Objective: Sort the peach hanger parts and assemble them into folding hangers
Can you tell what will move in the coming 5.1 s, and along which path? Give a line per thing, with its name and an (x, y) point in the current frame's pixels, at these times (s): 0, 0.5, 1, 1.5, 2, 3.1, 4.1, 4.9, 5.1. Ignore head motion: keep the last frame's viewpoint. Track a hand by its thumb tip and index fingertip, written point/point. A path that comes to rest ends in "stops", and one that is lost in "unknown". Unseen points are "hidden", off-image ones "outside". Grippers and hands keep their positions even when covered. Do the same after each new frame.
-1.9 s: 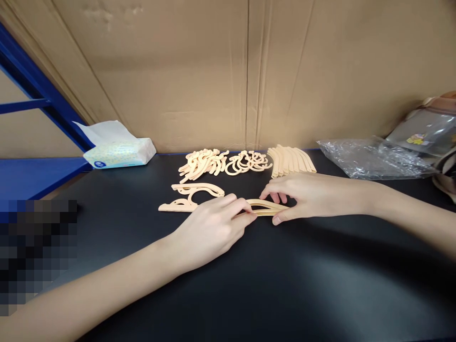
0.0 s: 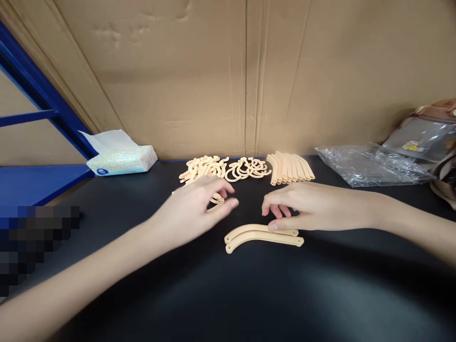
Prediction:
short notched peach hanger end piece: hidden hidden hidden (192, 147) (268, 167) (253, 163) (270, 183) (262, 183) (261, 192)
short notched peach hanger end piece: hidden hidden hidden (189, 163) (255, 202) (246, 203) (259, 195) (255, 192) (255, 204)
left hand: (235, 201)/(230, 196) (208, 168)/(186, 173) (199, 165)/(189, 167) (195, 154)/(191, 156) (262, 165)/(257, 186) (246, 149)/(252, 160) (271, 212)/(278, 198) (264, 197)/(263, 194) (261, 198)/(262, 200)
right hand: (273, 230)/(273, 224) (294, 223)/(297, 225) (293, 222)/(294, 224) (289, 217)/(290, 217) (244, 199)/(248, 201) (248, 193)/(248, 176) (258, 189)/(268, 183) (265, 187)/(275, 191) (266, 195)/(279, 199)

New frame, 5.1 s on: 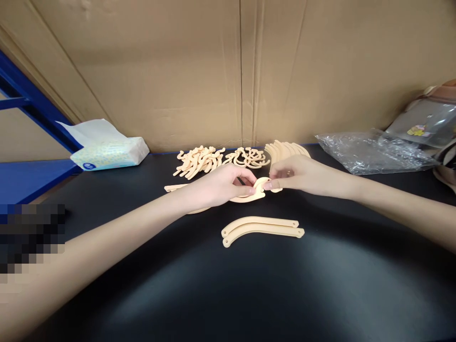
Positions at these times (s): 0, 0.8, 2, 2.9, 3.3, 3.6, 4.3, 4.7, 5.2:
long curved peach hanger arm: (261, 229) (261, 229) (261, 229) (261, 229) (261, 229) (278, 232) (280, 236) (202, 185) (231, 204)
short notched peach hanger end piece: (258, 183) (257, 192) (254, 197) stops
short notched peach hanger end piece: (252, 196) (253, 201) (246, 208) stops
peach C-shaped hanger hook: hidden hidden (251, 157) (265, 204) (273, 198) (273, 199) (278, 180) (271, 172) (274, 175)
left hand: (259, 189)/(260, 192) (255, 204)/(256, 197) (243, 240)/(235, 222) (248, 216)/(245, 193) (261, 234)/(250, 236) (269, 252)/(244, 238) (247, 215)/(241, 214) (208, 149)/(215, 167) (246, 210)/(249, 206)
right hand: (264, 186)/(277, 190) (262, 196)/(277, 196) (255, 158)/(253, 162) (296, 200)/(294, 208) (287, 211)/(270, 211) (275, 206)/(268, 208) (281, 186)/(272, 185) (271, 174)/(265, 173) (274, 174)/(265, 174)

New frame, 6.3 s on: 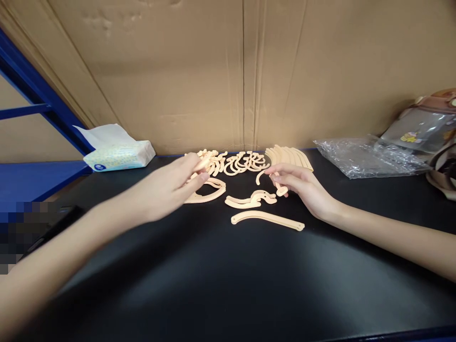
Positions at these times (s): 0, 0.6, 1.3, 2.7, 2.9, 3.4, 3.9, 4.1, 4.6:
long curved peach hanger arm: (196, 168) (233, 199) (235, 203) (232, 203) (232, 204) (232, 205) (227, 201) (223, 204) (212, 219)
peach C-shaped hanger hook: (271, 176) (268, 174) (266, 179) (271, 174) (271, 175) (270, 175) (270, 174) (250, 162) (232, 167)
left hand: (208, 181)/(198, 184) (245, 200)/(252, 193) (245, 205)/(257, 195) (240, 202)/(254, 195) (240, 202)/(254, 195) (240, 200)/(255, 195) (238, 201)/(245, 190) (234, 204)/(243, 189) (237, 198)/(236, 191)
right hand: (272, 178)/(266, 176) (269, 180)/(265, 173) (265, 184)/(258, 179) (266, 183)/(266, 192) (266, 184)/(265, 192) (265, 185)/(264, 192) (268, 191)/(260, 181) (265, 212)/(265, 203) (269, 211)/(266, 216)

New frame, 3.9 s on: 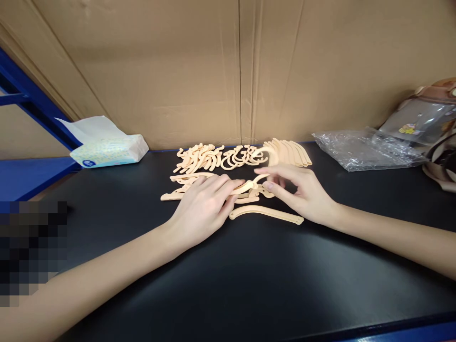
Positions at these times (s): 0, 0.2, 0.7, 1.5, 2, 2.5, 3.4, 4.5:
long curved peach hanger arm: (224, 196) (220, 199) (208, 215) (200, 225) (199, 231) (202, 230) (199, 224) (214, 253)
long curved peach hanger arm: (266, 211) (264, 210) (266, 207) (267, 206) (268, 210) (268, 216) (269, 217) (274, 194)
peach C-shaped hanger hook: (269, 167) (248, 155) (228, 161) (239, 173) (242, 178) (243, 176) (254, 181) (240, 180)
left hand: (236, 195)/(242, 184) (231, 199)/(240, 184) (235, 192)/(233, 186) (236, 191)/(244, 194) (240, 200)/(246, 203) (242, 205)/(241, 212) (242, 206)/(247, 211) (256, 203)/(245, 213)
right hand: (266, 185)/(258, 175) (264, 206)/(264, 198) (267, 205)/(264, 210) (259, 212)/(269, 211) (256, 219)/(280, 214) (257, 222)/(285, 220) (257, 222)/(287, 220) (261, 210)/(257, 210)

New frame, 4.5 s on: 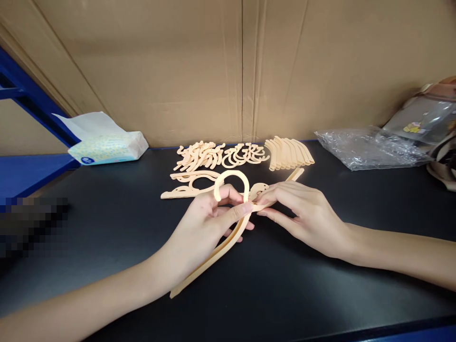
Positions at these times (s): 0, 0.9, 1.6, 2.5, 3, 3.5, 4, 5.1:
long curved peach hanger arm: (216, 254) (212, 233) (212, 230) (197, 213) (197, 217) (199, 222) (198, 223) (201, 217)
long curved peach hanger arm: (276, 194) (278, 201) (275, 217) (270, 202) (264, 209) (265, 206) (265, 206) (265, 215)
peach C-shaped hanger hook: (242, 179) (242, 172) (245, 173) (234, 162) (233, 172) (242, 170) (242, 172) (243, 166)
left hand: (259, 203)/(247, 212) (252, 198)/(247, 208) (252, 204)/(245, 209) (233, 180)/(234, 183) (234, 183)/(236, 177) (239, 192)/(240, 188) (239, 193)/(247, 192) (237, 200)/(244, 203)
right hand: (263, 210)/(259, 210) (260, 211)/(264, 209) (258, 225)/(279, 222) (268, 208)/(261, 203) (262, 214)/(253, 206) (261, 213)/(257, 205) (263, 212)/(259, 203) (262, 221)/(258, 212)

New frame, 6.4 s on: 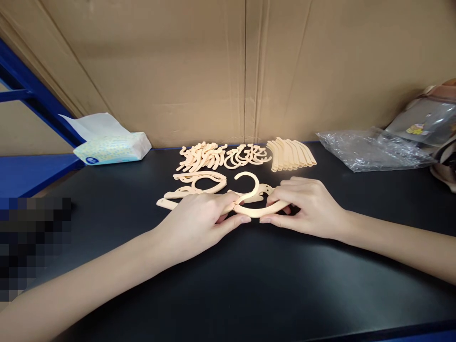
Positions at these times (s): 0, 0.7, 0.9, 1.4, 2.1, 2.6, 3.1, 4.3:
long curved peach hanger arm: (196, 215) (199, 212) (219, 224) (260, 223) (289, 207) (291, 207) (290, 207) (290, 216)
long curved peach hanger arm: (273, 208) (262, 191) (265, 192) (278, 176) (283, 177) (286, 179) (287, 176) (285, 167)
short notched peach hanger end piece: (253, 199) (253, 199) (253, 199) (253, 199) (254, 197) (247, 202) (251, 198) (246, 223)
peach C-shaped hanger hook: (255, 181) (258, 184) (257, 183) (269, 180) (282, 183) (285, 182) (285, 180) (279, 176)
left hand: (248, 216)/(225, 221) (249, 222)/(232, 222) (252, 238)/(242, 227) (247, 228)/(257, 220) (247, 222)/(257, 203) (239, 207)/(246, 205) (234, 204)/(249, 196) (261, 228)/(234, 231)
right hand: (262, 219)/(272, 209) (266, 211)/(253, 192) (270, 199)/(262, 198) (285, 183)/(276, 188) (298, 178)/(285, 178) (281, 203)/(289, 206) (284, 208)/(284, 215) (269, 224)/(274, 217)

